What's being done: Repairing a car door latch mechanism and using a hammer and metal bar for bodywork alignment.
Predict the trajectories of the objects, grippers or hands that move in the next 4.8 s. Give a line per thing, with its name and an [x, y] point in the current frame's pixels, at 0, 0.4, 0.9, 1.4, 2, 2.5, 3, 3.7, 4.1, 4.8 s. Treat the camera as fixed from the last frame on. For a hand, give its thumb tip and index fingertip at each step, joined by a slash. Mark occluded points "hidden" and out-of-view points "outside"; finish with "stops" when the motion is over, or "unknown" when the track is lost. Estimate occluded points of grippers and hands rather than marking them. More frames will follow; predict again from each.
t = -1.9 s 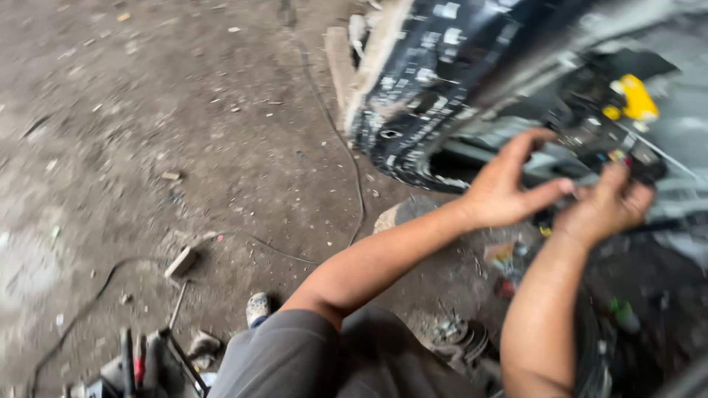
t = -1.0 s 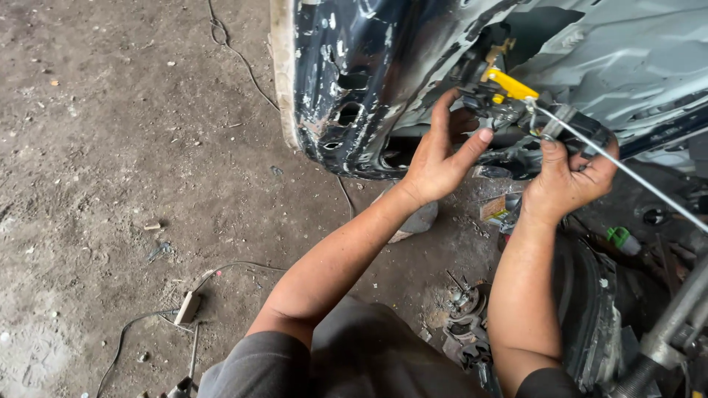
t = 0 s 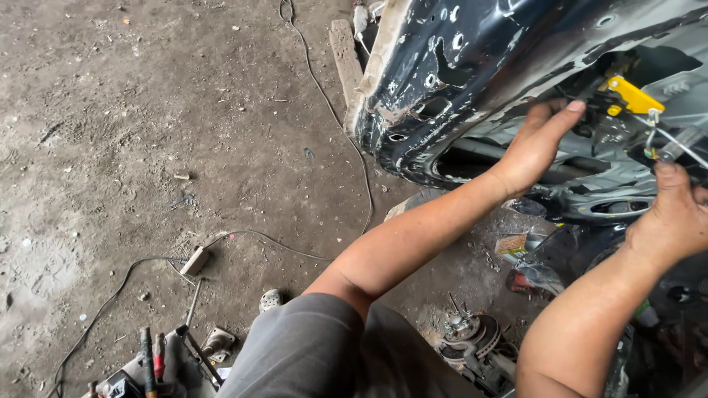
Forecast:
black door latch assembly with yellow lever and rod: [636, 122] [622, 138] [595, 144] [622, 123] [609, 126] [548, 209] [571, 364] outside outside outside
left hand: [577, 105]/[567, 101] [572, 83]/[577, 80] [569, 79]/[571, 83] [561, 59]/[567, 59] [543, 71]/[558, 70] [528, 213]/[559, 157] [554, 370]/[598, 344] outside outside outside
right hand: [660, 178]/[673, 198] [655, 175]/[680, 173] [645, 174]/[658, 174] [703, 152]/outside [696, 146]/outside [580, 244]/[575, 249] outside outside outside outside

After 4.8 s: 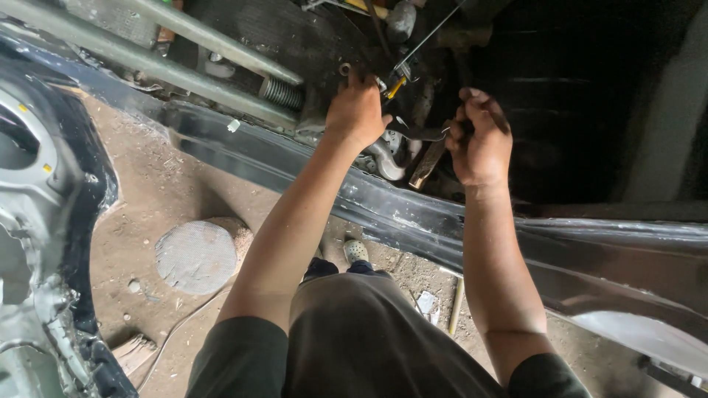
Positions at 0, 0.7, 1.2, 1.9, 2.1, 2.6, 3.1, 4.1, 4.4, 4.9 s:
black door latch assembly with yellow lever and rod: [393, 86] [408, 106] [408, 106] hidden hidden hidden hidden hidden hidden hidden
ball-peen hammer with yellow and black handle: hidden hidden hidden [450, 394] [450, 394] [450, 394] [432, 365] [442, 365] [432, 365] [425, 363]
left hand: [389, 119]/[368, 76] [333, 198]/[328, 184] [202, 318]/[216, 288] outside outside outside outside outside outside outside
right hand: [472, 99]/[466, 96] [461, 100]/[435, 119] [210, 370]/[187, 363] outside outside outside outside outside outside outside

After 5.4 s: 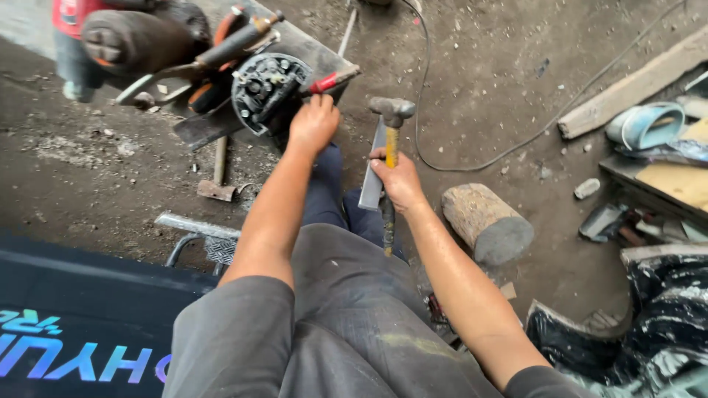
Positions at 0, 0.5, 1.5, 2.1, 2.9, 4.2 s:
ball-peen hammer with yellow and black handle: [391, 168] [380, 178] [538, 239] [571, 366] [678, 336] hidden
flat dark metal bar: [375, 166] [364, 178] outside hidden hidden hidden
left hand: [331, 117]/[327, 116] [311, 134]/[316, 118] unknown
right hand: [373, 164]/[372, 157] [361, 177]/[360, 171] outside outside outside outside

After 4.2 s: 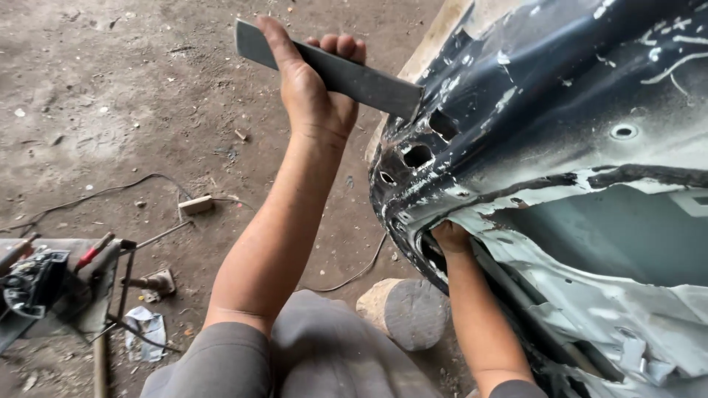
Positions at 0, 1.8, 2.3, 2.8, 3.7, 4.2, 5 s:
ball-peen hammer with yellow and black handle: hidden hidden hidden [449, 231] [402, 292] [427, 339] [683, 341]
flat dark metal bar: [330, 71] hidden hidden hidden [416, 89] [409, 84] [389, 87]
right hand: [443, 189]/[445, 180] [425, 197]/[427, 185] [429, 203]/[431, 193] [442, 240]/[446, 229] [384, 298]/[428, 285] [417, 355]/[475, 337] outside

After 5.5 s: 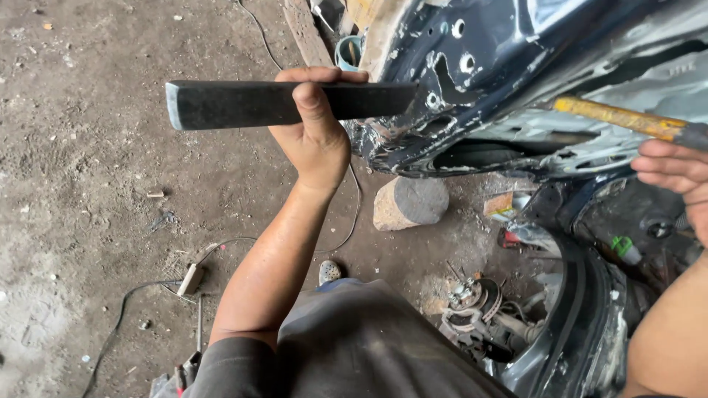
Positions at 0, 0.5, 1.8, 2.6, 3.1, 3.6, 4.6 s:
ball-peen hammer with yellow and black handle: [653, 125] hidden [506, 274] [613, 203] [636, 142] [657, 138] [614, 49]
flat dark metal bar: [293, 103] [318, 127] [396, 177] [382, 135] [373, 109] [387, 106] [345, 54]
left hand: [306, 96]/[326, 78] [340, 123]/[351, 109] [409, 191]/[398, 194] [380, 152]/[395, 142] [380, 93]/[385, 72] [400, 85]/[400, 73] [352, 36]/[375, 16]

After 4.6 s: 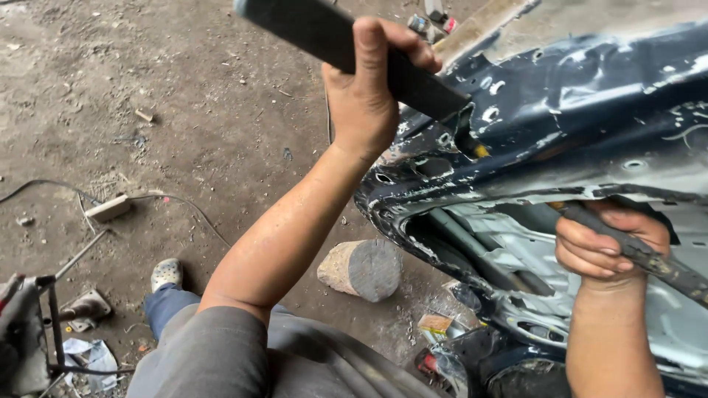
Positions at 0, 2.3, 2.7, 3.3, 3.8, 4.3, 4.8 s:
ball-peen hammer with yellow and black handle: [581, 217] [599, 188] [583, 184] [581, 180] [637, 281] [375, 230] [159, 312]
flat dark metal bar: [352, 50] hidden [362, 32] [354, 28] [305, 79] [265, 209] [108, 396]
right hand: [615, 215]/[587, 214] [644, 190]/[617, 214] [630, 187]/[595, 210] [634, 186]/[613, 204] [667, 336]/[645, 260] [361, 237]/[363, 227] [147, 309]/[152, 321]

